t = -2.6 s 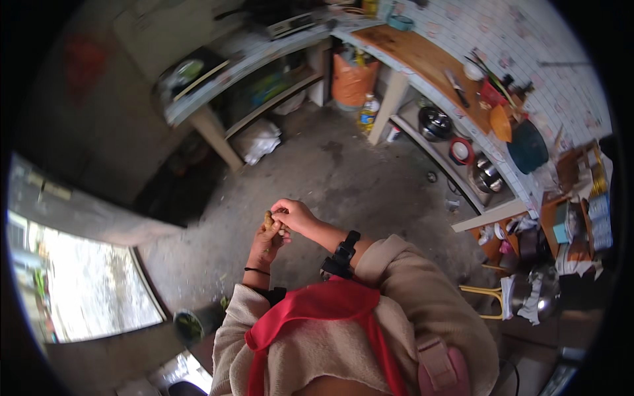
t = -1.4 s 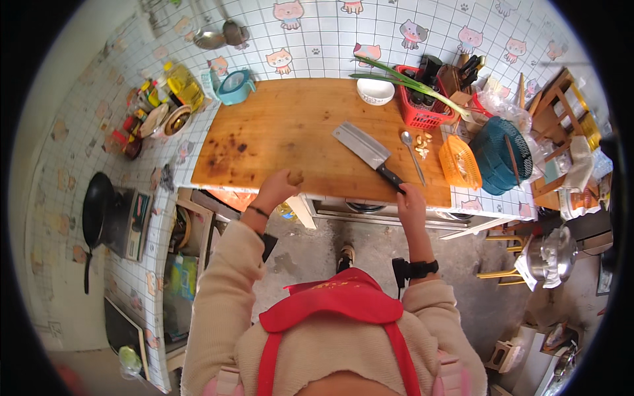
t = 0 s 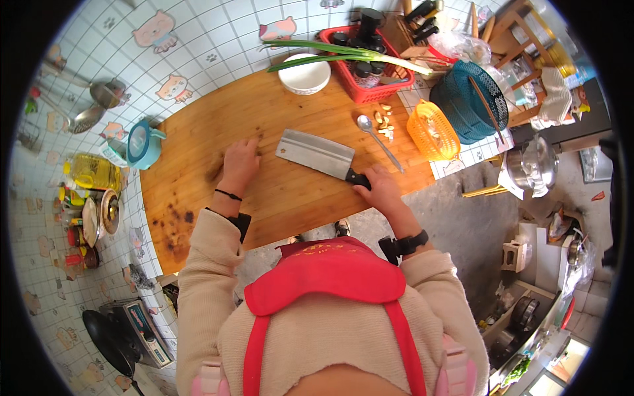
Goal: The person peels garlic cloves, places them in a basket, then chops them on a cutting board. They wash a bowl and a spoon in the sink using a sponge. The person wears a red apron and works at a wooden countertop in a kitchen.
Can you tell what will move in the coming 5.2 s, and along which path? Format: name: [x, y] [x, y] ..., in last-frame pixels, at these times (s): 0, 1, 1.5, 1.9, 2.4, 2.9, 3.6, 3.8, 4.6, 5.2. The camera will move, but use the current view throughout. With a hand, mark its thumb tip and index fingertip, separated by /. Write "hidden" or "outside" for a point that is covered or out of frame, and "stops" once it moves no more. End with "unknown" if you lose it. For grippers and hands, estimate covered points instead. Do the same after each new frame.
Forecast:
handful of peel scraps: [384, 121] [384, 121] [390, 139] [397, 150] [404, 162] [401, 162] [416, 183] [413, 191] [404, 222] [408, 266]
left hand: [256, 156]/[254, 144] [366, 125]/[371, 118] [380, 138]/[390, 129] [386, 143]/[394, 137] [393, 150]/[400, 148] [390, 149]/[401, 145] [406, 188]/[413, 179] [410, 201]/[416, 196] [396, 162]/[403, 155] [419, 258]/[421, 259]
right hand: [358, 188]/[365, 177] [395, 189]/[395, 185] [402, 191]/[402, 186] [401, 186]/[401, 177] [395, 198]/[393, 188] [397, 206]/[393, 202] [408, 190]/[388, 196] [412, 186]/[393, 189] [407, 211]/[396, 210] [416, 255]/[409, 253]

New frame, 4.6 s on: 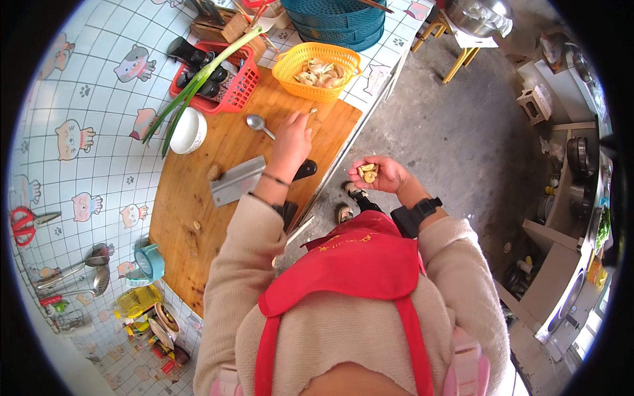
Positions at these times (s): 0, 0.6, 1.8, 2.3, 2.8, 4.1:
handful of peel scraps: [368, 172] [404, 205] hidden hidden hidden hidden
left hand: [310, 128]/[311, 116] [407, 198]/[410, 197] [479, 262]/[481, 256] [424, 225]/[421, 222] [374, 193]/[377, 186] [274, 116]/[265, 108]
right hand: [366, 157]/[354, 165] [411, 191]/[400, 194] [481, 292]/[481, 290] [469, 226]/[465, 224] [421, 179]/[417, 177] outside

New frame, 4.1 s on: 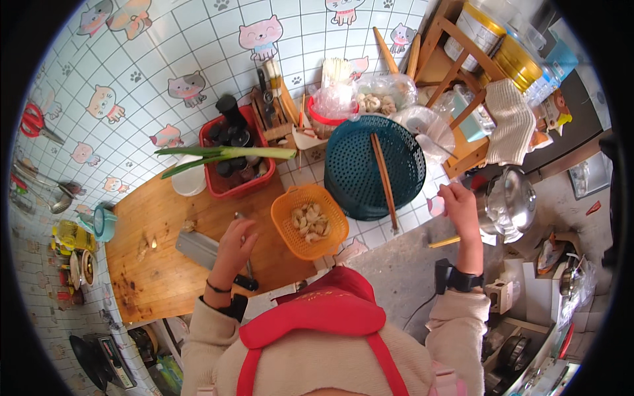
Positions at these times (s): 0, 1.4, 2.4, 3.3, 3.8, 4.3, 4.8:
garlic bulb: hidden hidden [246, 244] [263, 262] [258, 258] [258, 255] [261, 252]
left hand: [254, 235]/[252, 222] [273, 239]/[268, 230] [244, 256]/[239, 243] [257, 267]/[253, 251] [246, 262]/[246, 249] [250, 261]/[253, 255] [239, 262]/[240, 255]
right hand: [445, 191]/[441, 192] [388, 109]/[383, 102] [258, 255]/[246, 234] [258, 274]/[254, 257] [259, 254]/[255, 245] [258, 259]/[254, 246] [265, 251]/[258, 237]

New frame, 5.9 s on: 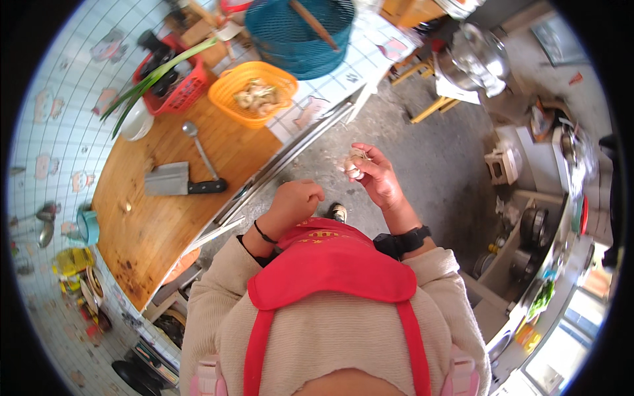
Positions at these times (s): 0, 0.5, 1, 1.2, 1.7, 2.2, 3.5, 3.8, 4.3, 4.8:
garlic bulb: [355, 163] [392, 193] [409, 197] [397, 192] [383, 180] [385, 182] [362, 171] [355, 177] [368, 179] [390, 130]
handful of unpeeled garlic cloves: hidden hidden hidden hidden [352, 190] hidden hidden hidden [324, 191] [286, 204]
left hand: [321, 196]/[325, 191] [405, 198]/[398, 194] [410, 207]/[406, 202] [400, 203]/[396, 198] [364, 175]/[371, 179] [383, 201]/[376, 193] [364, 189]/[354, 185] [361, 189]/[351, 185] [326, 177]/[335, 183] [289, 184]/[291, 191]
right hand: [358, 159]/[354, 146] [417, 183]/[400, 182] [431, 183]/[413, 185] [418, 174]/[401, 179] [405, 161]/[382, 167] [394, 162]/[381, 168] [377, 157]/[361, 161] [355, 167]/[356, 164] [379, 161]/[359, 170] [405, 111]/[388, 119]

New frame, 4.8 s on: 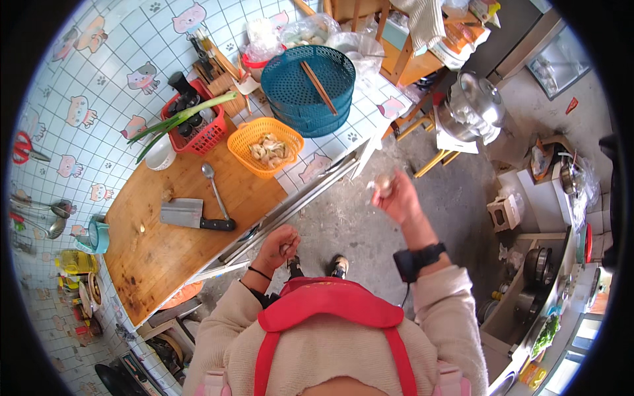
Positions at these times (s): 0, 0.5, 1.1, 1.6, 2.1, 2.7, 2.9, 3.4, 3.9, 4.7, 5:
metal spoon: [215, 190] [215, 190] [215, 190] [215, 190] [215, 186] [231, 184] [242, 206] [380, 319] outside outside outside
garlic bulb: [382, 185] [303, 31] hidden hidden hidden hidden hidden hidden hidden hidden hidden
left hand: [290, 230]/[293, 237] [267, 234]/[270, 244] [281, 222]/[295, 225] [295, 233]/[300, 234] [205, 258]/[211, 258] [177, 234]/[178, 231] [163, 232]/[164, 232] [181, 214]/[174, 207] [406, 312]/[424, 303] [486, 385]/[488, 384] [489, 393]/[489, 393]
right hand: [397, 167]/[381, 175] [333, 13]/[337, 25] [382, 200]/[372, 198] [354, 226]/[351, 216] [237, 209]/[243, 202] [257, 195]/[260, 195] [275, 223]/[277, 224] [378, 330]/[377, 330] outside outside outside

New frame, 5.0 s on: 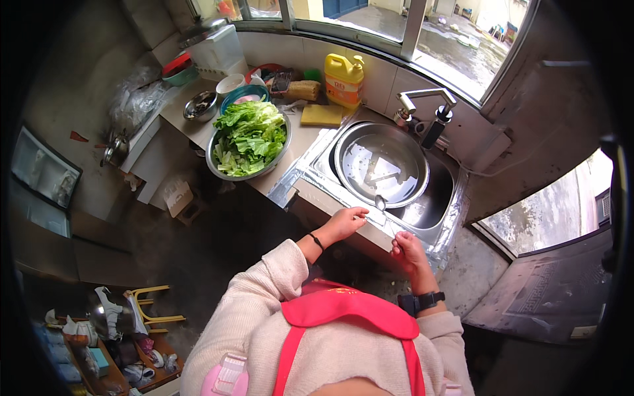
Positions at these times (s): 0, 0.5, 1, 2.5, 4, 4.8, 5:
metal spoon: [385, 215] [386, 179] [374, 182] hidden hidden hidden hidden
left hand: [364, 221]/[367, 213] [380, 168]/[381, 167] [379, 179]/[374, 171] [382, 184]/[382, 185] [389, 171]/[391, 176] [395, 190]/[397, 192] [383, 187]/[386, 187]
right hand: [396, 234]/[396, 238] [393, 196]/[392, 199] [379, 195]/[377, 198] [391, 191]/[388, 195] [385, 176]/[382, 174] [392, 176]/[387, 182] [399, 191]/[395, 195]

